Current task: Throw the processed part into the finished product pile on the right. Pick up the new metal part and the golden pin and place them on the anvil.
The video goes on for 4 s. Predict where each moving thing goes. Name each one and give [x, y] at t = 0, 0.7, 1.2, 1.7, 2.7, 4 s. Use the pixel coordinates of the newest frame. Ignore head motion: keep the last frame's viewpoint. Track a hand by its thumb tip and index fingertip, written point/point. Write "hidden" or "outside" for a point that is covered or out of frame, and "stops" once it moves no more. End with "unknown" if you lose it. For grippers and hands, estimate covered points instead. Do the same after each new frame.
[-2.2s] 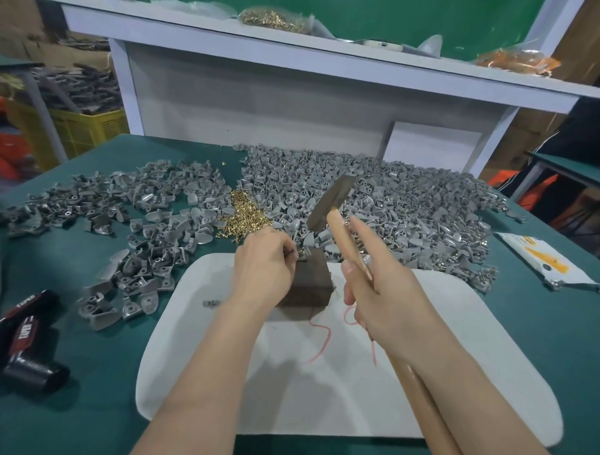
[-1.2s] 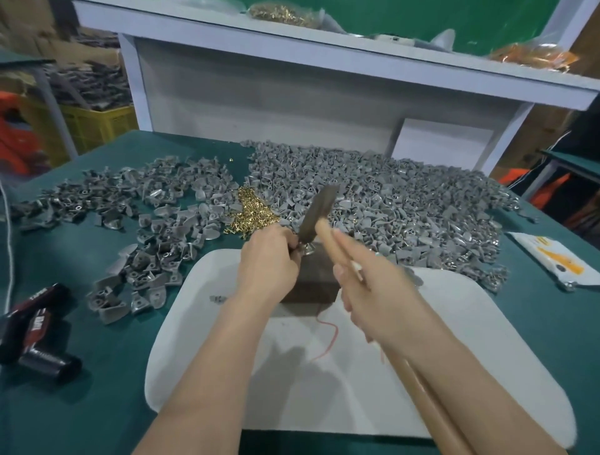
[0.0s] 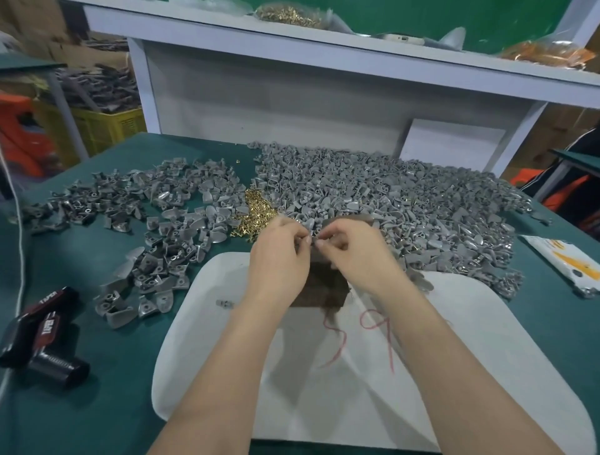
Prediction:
small gray metal part: hidden hidden [251, 199] [230, 199] [225, 205] [307, 249]
left hand: [306, 234]/[308, 233] [204, 213]/[198, 202] [238, 204]/[225, 177] [230, 201]/[239, 197] [230, 206]/[223, 204] [304, 254]/[308, 235]
right hand: [313, 240]/[313, 236] [212, 233]/[207, 239] [254, 185]/[250, 197] [260, 216]/[260, 217] [247, 225]/[249, 228] [326, 239]/[325, 235]

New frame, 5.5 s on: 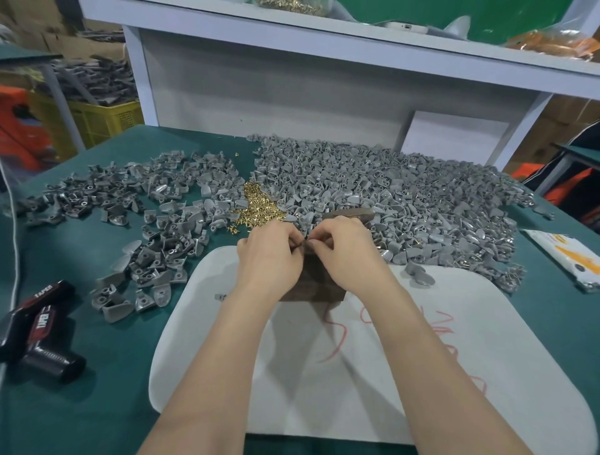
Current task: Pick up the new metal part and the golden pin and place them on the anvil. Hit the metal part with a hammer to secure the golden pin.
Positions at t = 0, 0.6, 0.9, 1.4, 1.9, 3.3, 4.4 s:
hammer with wooden handle: [352, 214] [352, 214] [352, 214] [352, 214] [352, 214] [352, 214] [377, 215]
right hand: [308, 238]/[307, 238] [313, 236]/[311, 241] [311, 233]/[311, 236] [315, 234]/[314, 241] [315, 239]/[313, 244] [311, 236]/[311, 239] [384, 239]/[378, 194]

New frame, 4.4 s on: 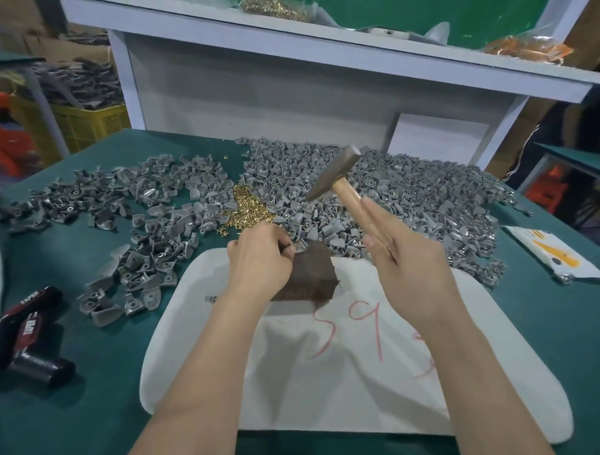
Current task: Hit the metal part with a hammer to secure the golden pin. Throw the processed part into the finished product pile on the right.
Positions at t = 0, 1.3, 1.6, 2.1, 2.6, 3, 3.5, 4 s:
hammer with wooden handle: [361, 214] [347, 245] [345, 243] [358, 212] [354, 233] [379, 276] stops
small gray metal part: [300, 247] [297, 248] [297, 248] [299, 246] [299, 245] [290, 238] hidden hidden
left hand: [288, 243]/[293, 248] [291, 243]/[295, 246] [290, 243]/[295, 246] [287, 245]/[291, 253] [288, 239]/[295, 245] [293, 231]/[298, 234] [214, 202]/[209, 188] [204, 212]/[195, 196]
right hand: [369, 237]/[363, 194] [350, 260]/[331, 220] [350, 257]/[328, 218] [359, 238]/[350, 187] [351, 247]/[354, 235] [311, 224]/[315, 211] [241, 203]/[231, 187] [217, 205]/[214, 198]

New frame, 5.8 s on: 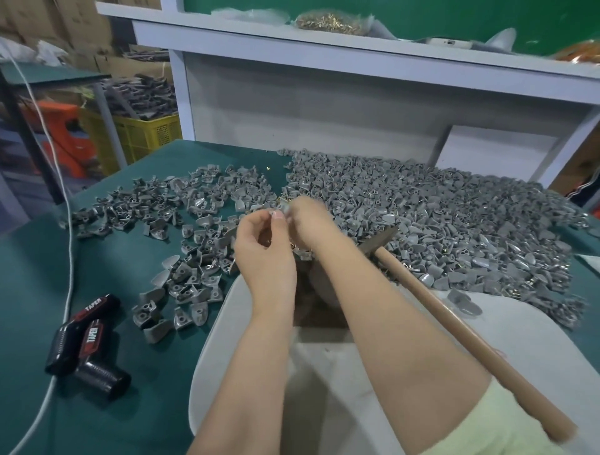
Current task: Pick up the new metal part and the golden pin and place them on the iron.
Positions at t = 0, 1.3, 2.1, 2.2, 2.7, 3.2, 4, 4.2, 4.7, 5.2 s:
hammer with wooden handle: [439, 309] [439, 309] [439, 309] [439, 309] [439, 309] [439, 309] [439, 309] [439, 309] [439, 309] [420, 261]
small gray metal part: [278, 210] [351, 271] [351, 269] [351, 269] [353, 268] [353, 269] [354, 268] [354, 269] [360, 271] [355, 270]
left hand: [276, 212]/[279, 213] [355, 270]/[354, 272] [351, 267]/[352, 270] [350, 267]/[352, 269] [353, 267]/[352, 270] [354, 269]/[353, 271] [352, 268]/[354, 271] [352, 268]/[353, 271] [355, 269]/[354, 272] [347, 265]/[346, 271]
right hand: [288, 216]/[285, 228] [358, 267]/[355, 269] [359, 267]/[358, 274] [359, 266]/[359, 272] [358, 266]/[354, 270] [358, 267]/[354, 266] [361, 270]/[361, 273] [360, 266]/[360, 272] [371, 260]/[367, 257] [415, 275]/[419, 263]

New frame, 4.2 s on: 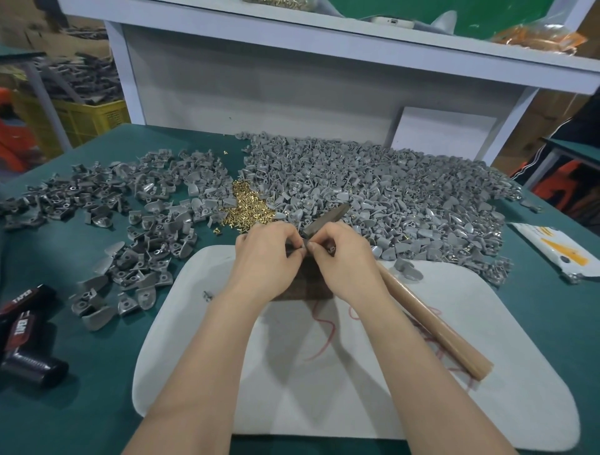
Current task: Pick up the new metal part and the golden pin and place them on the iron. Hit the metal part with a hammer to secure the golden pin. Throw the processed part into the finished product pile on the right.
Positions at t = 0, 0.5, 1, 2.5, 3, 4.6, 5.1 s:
hammer with wooden handle: [404, 296] [404, 296] [364, 231] [356, 221] [329, 223] hidden [413, 310]
small gray metal part: hidden hidden hidden hidden hidden [245, 181] [203, 194]
left hand: [303, 244]/[303, 246] [306, 244]/[304, 247] [298, 241]/[297, 247] [294, 240]/[292, 250] [302, 230]/[305, 235] [239, 193]/[240, 167] [198, 202]/[194, 195]
right hand: [311, 242]/[311, 247] [321, 235]/[318, 232] [361, 246]/[366, 235] [362, 233]/[352, 203] [334, 226]/[341, 211] [246, 172]/[252, 176] [234, 223]/[234, 222]

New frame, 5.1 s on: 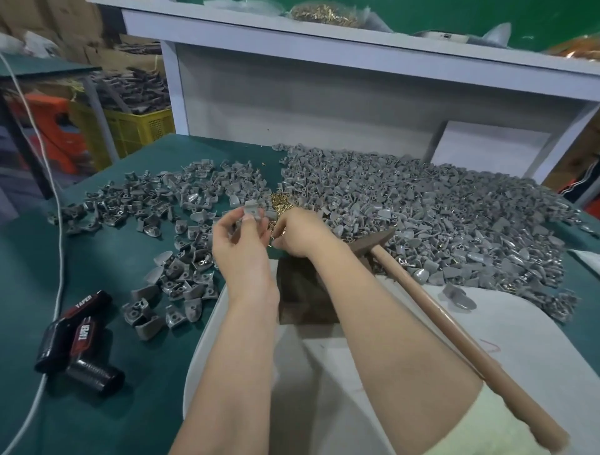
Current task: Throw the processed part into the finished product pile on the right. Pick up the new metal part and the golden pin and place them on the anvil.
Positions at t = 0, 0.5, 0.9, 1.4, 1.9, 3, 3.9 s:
small gray metal part: [253, 210] [260, 210] [357, 250] [357, 265] [359, 257] [345, 266] [344, 265]
left hand: [247, 217]/[245, 210] [253, 216]/[256, 198] [358, 251]/[366, 243] [361, 261]/[346, 267] [359, 252]/[363, 253] [345, 266]/[344, 264] [344, 265]/[344, 270]
right hand: [276, 238]/[275, 236] [277, 218]/[275, 224] [379, 250]/[373, 243] [365, 258]/[358, 254] [362, 250]/[363, 244] [354, 256]/[350, 255] [349, 260]/[345, 262]

